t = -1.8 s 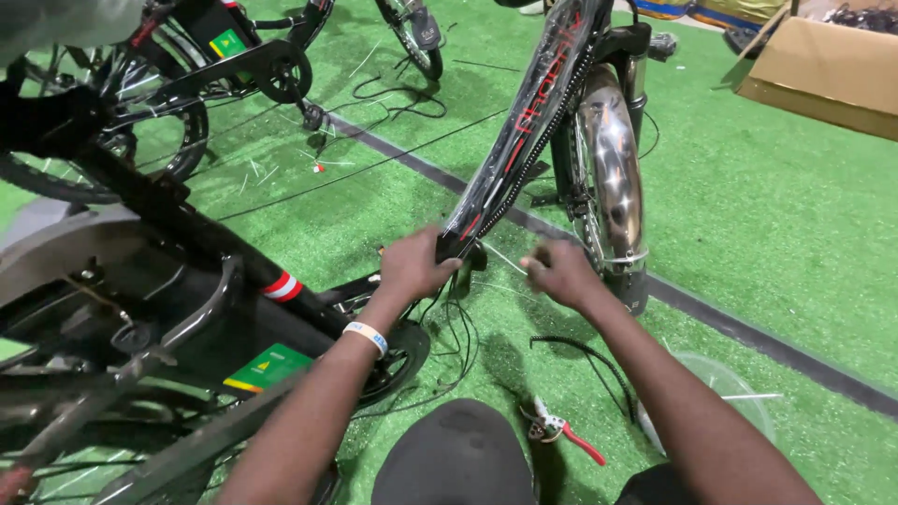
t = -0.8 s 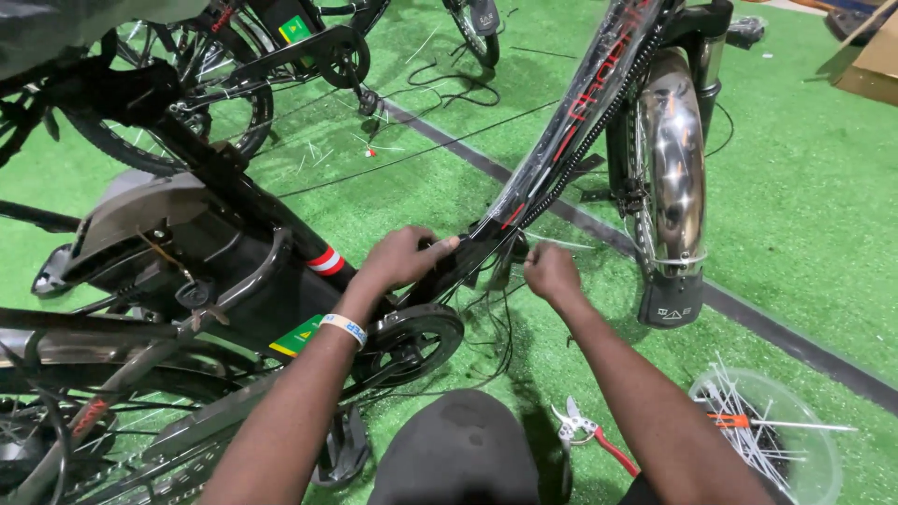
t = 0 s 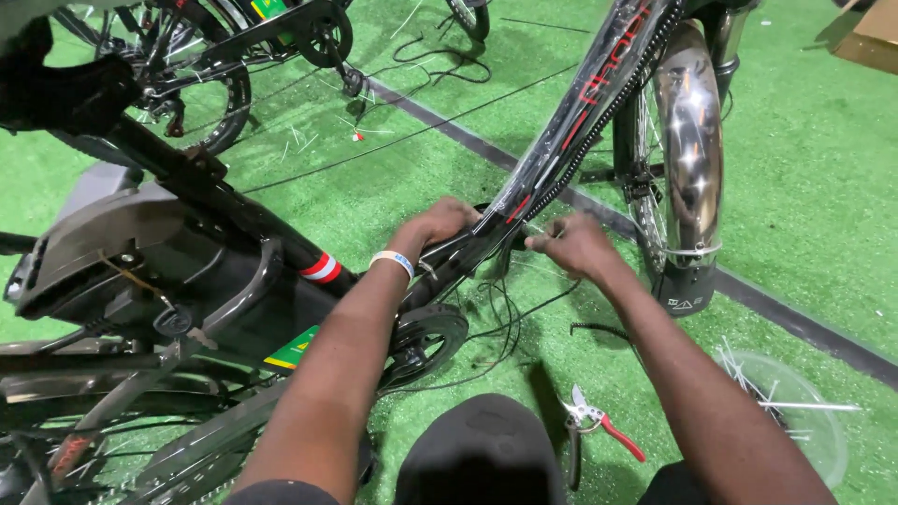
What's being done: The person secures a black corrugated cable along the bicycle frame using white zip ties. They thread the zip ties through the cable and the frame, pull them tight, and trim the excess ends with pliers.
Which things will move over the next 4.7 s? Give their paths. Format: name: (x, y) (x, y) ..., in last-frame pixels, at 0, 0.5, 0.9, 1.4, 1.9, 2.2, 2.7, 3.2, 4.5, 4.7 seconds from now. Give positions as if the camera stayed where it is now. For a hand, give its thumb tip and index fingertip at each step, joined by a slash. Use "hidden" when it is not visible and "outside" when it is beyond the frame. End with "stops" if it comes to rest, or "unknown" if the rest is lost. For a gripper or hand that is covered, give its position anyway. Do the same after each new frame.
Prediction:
thin black cable: (540, 304) (529, 301) (498, 278) (507, 277) (498, 284) (499, 294) (564, 217) (512, 318) (600, 215) (576, 222)
left hand: (473, 219)/(483, 222) (483, 208)/(481, 211) (490, 206)/(490, 221) (476, 189)/(479, 204) (475, 265)/(493, 260) (497, 281)/(497, 274) (479, 288)/(480, 276) (501, 291)/(511, 289) (492, 224)/(491, 242) (477, 233)/(473, 248)
right hand: (536, 246)/(548, 255) (543, 255)/(545, 242) (503, 253)/(510, 250) (508, 261)/(510, 261) (497, 261)/(498, 253) (499, 250)/(504, 255) (595, 183)/(608, 210) (532, 318)/(520, 315) (675, 175)/(671, 172) (630, 199)/(623, 202)

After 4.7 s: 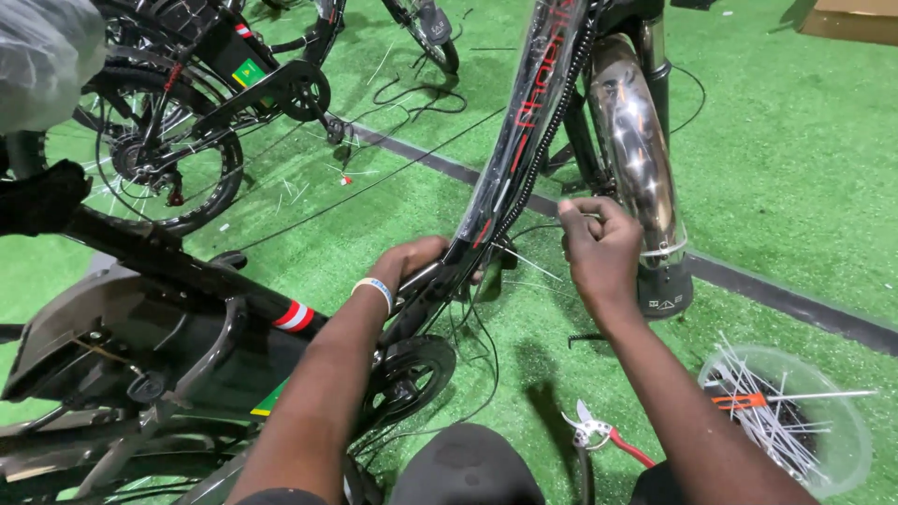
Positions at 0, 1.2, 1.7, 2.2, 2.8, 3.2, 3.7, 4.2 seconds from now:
thin black cable: (533, 229) (490, 291) (488, 292) (480, 259) (414, 203) (391, 218) (414, 285) (432, 284)
left hand: (455, 250)/(454, 264) (446, 255)/(458, 254) (459, 254)/(458, 251) (462, 234)/(446, 228) (346, 172)/(347, 177) (324, 200)/(343, 208) (399, 329)/(403, 320) (449, 269)/(425, 257)
right hand: (567, 202)/(562, 206) (494, 275)/(493, 264) (491, 279)/(495, 260) (484, 271)/(485, 252) (470, 276)/(474, 280) (461, 269)/(443, 278) (446, 262)/(442, 273) (389, 319)/(374, 322)

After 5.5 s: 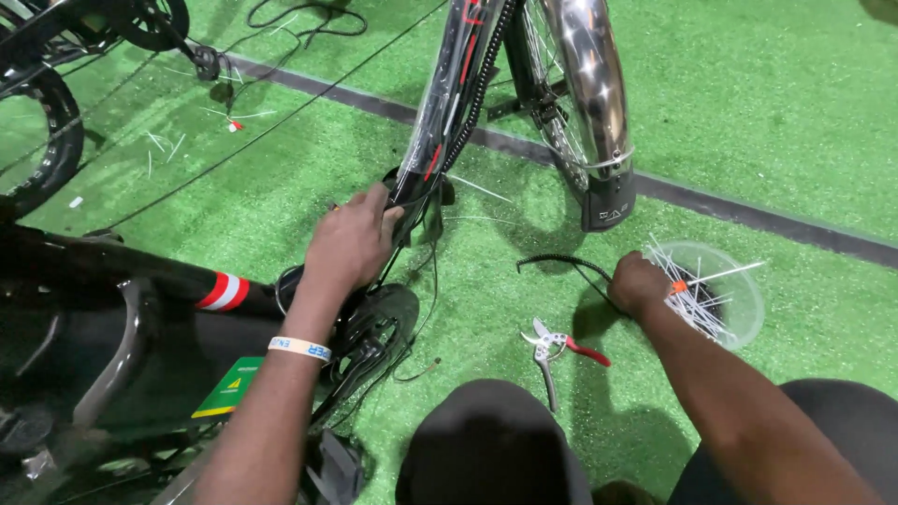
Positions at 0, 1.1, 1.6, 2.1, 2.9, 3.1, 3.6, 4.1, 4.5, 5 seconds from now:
white zip tie: (477, 219) (480, 260) (426, 258) (409, 216) (393, 245) (395, 245) (396, 238) (385, 247) (377, 248) (373, 237)
left hand: (395, 212)/(378, 210) (383, 201)/(376, 198) (384, 205)/(375, 200) (386, 209)/(373, 199) (392, 214)/(380, 206) (390, 212)/(378, 201) (373, 233)/(367, 221) (374, 233)/(364, 204) (371, 234)/(362, 216) (370, 232)/(358, 215)
right hand: (623, 277)/(637, 273) (489, 241)/(487, 239) (471, 272)/(466, 272) (447, 248)/(445, 253) (422, 268)/(417, 270) (432, 278)/(429, 281) (445, 280)/(441, 282) (428, 286)/(424, 290) (424, 287)/(422, 292) (421, 278)/(413, 277)

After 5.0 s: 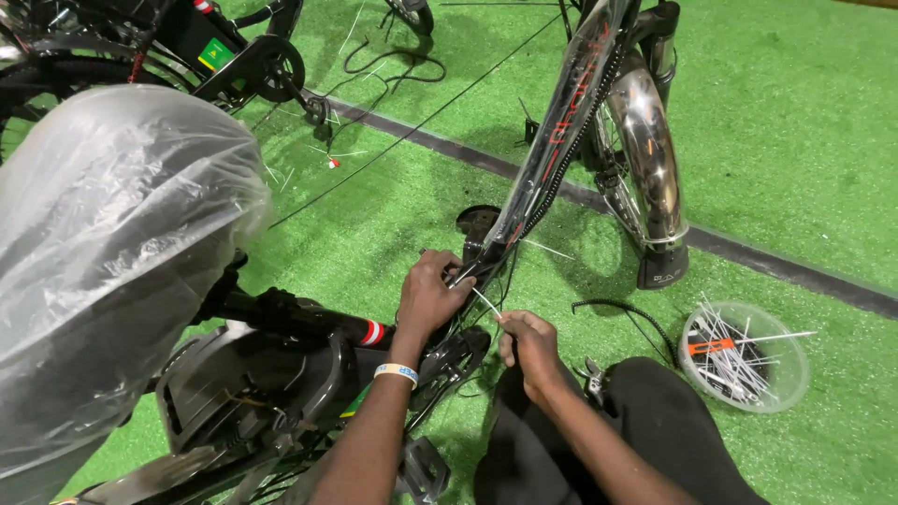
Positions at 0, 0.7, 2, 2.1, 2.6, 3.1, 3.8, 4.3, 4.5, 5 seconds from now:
white zip tie: (484, 299) (466, 280) (473, 273) (472, 273) (473, 273) (468, 275) (470, 283) (469, 281) (470, 274) (473, 283)
right hand: (506, 322)/(498, 319) (477, 295)/(476, 299) (482, 276)/(489, 269) (483, 277)/(489, 269) (478, 276)/(482, 267) (472, 276)/(479, 271) (485, 299)/(485, 303) (485, 304)/(489, 315) (486, 279)/(485, 285) (494, 304)/(493, 309)

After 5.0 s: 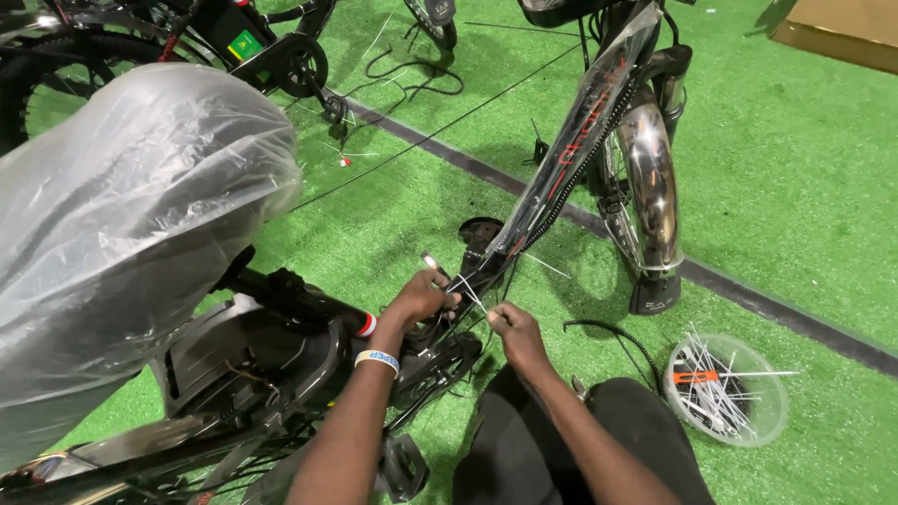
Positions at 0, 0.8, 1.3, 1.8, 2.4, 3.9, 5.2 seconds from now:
left hand: (453, 297)/(447, 290) (453, 288)/(444, 287) (451, 276)/(452, 287) (444, 281)/(448, 285) (431, 284)/(452, 282) (456, 295)/(448, 286) (454, 293)/(448, 286)
right hand: (488, 313)/(487, 318) (477, 285)/(471, 292) (481, 302)/(477, 306) (488, 294)/(482, 298) (489, 292)/(482, 303) (477, 301)/(472, 297) (486, 280)/(489, 291)

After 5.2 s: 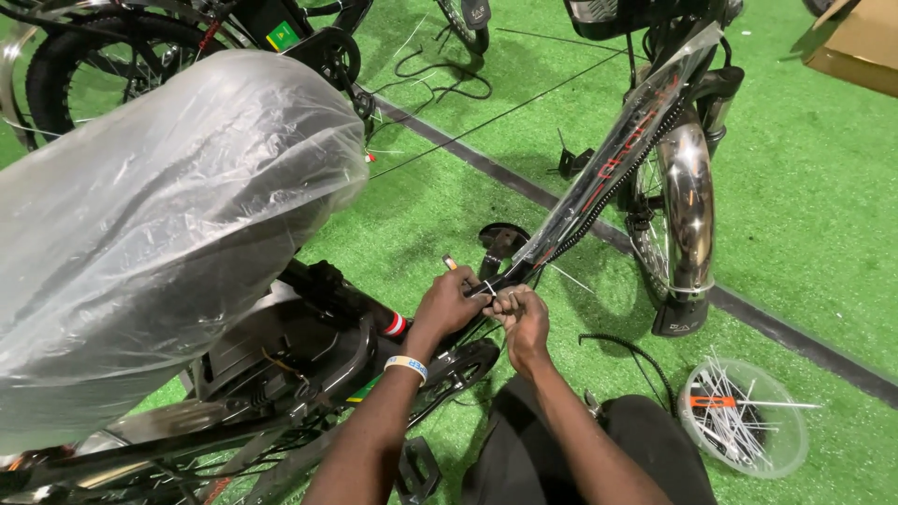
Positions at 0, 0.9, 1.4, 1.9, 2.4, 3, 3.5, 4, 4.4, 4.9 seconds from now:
white zip tie: (488, 288) (491, 288) (490, 290) (495, 293) (495, 284) (508, 292) (491, 300) (504, 293) stops
white zip tie: hidden hidden hidden hidden hidden hidden hidden (717, 374) (541, 326) (472, 394)
left hand: (484, 301)/(478, 293) (484, 300)/(477, 291) (484, 304)/(479, 296) (488, 305)/(480, 294) (501, 301)/(492, 288) (517, 293)/(511, 285) (500, 298)/(493, 285) (506, 297)/(494, 288) (448, 320)/(440, 309) (434, 314)/(428, 308)
right hand: (517, 289)/(519, 301) (512, 290)/(513, 298) (508, 287)/(509, 297) (515, 291)/(517, 305) (517, 294)/(510, 308) (715, 353)/(715, 343) (733, 351)/(736, 351) (785, 341)/(797, 343) (595, 346)/(604, 334) (514, 396)/(511, 385)

